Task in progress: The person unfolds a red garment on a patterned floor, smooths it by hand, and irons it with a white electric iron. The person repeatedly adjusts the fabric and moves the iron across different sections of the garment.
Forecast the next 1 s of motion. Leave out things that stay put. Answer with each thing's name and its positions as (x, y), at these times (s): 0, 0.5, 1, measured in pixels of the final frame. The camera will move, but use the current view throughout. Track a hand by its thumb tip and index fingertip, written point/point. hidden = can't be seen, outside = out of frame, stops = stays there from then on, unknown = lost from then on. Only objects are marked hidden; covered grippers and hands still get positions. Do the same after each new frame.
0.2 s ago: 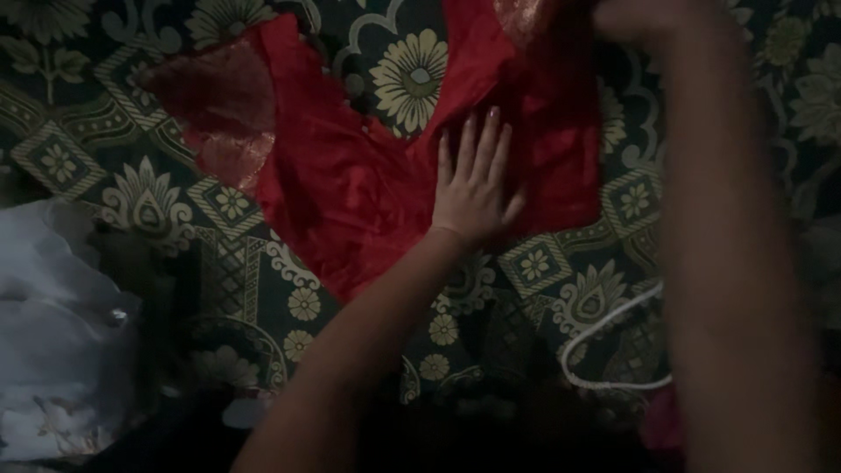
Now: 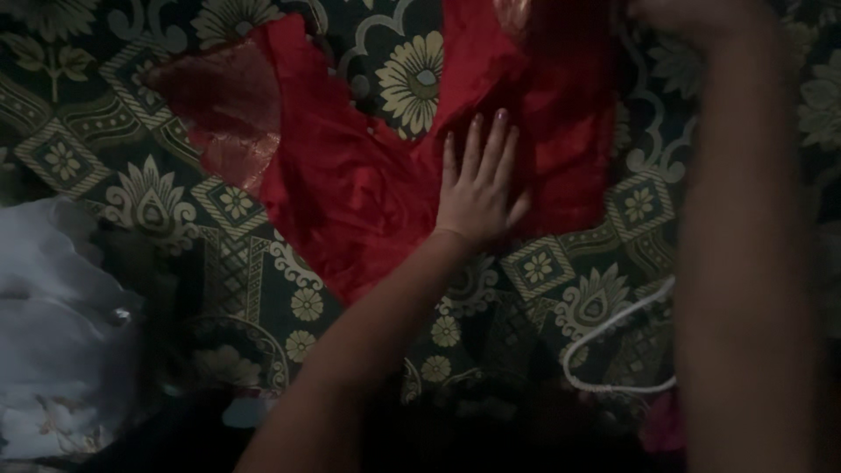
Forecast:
left hand: (526, 193)/(511, 127) (536, 197)/(526, 132) (535, 214)/(541, 158)
right hand: (649, 7)/(642, 1) (630, 10)/(619, 15) (647, 16)/outside

